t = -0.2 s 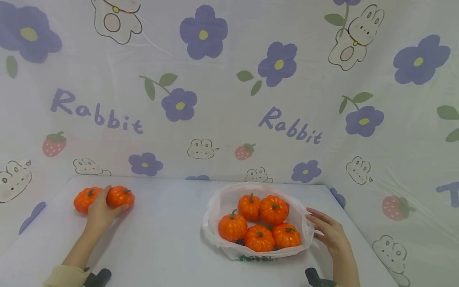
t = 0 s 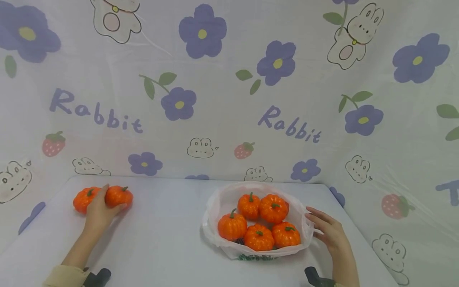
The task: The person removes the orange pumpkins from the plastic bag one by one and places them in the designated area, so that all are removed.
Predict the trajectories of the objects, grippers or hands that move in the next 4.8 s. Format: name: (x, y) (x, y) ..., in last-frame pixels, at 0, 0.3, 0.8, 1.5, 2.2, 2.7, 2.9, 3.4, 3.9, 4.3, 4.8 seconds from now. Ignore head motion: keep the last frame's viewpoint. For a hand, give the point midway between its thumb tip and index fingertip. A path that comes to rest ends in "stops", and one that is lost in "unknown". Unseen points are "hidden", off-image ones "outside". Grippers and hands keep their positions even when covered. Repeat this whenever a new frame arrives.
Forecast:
left hand: (130, 191) (129, 189) (128, 189) (138, 182) (160, 181) (177, 186) (183, 188) (196, 191) (212, 197) (222, 200) (230, 204)

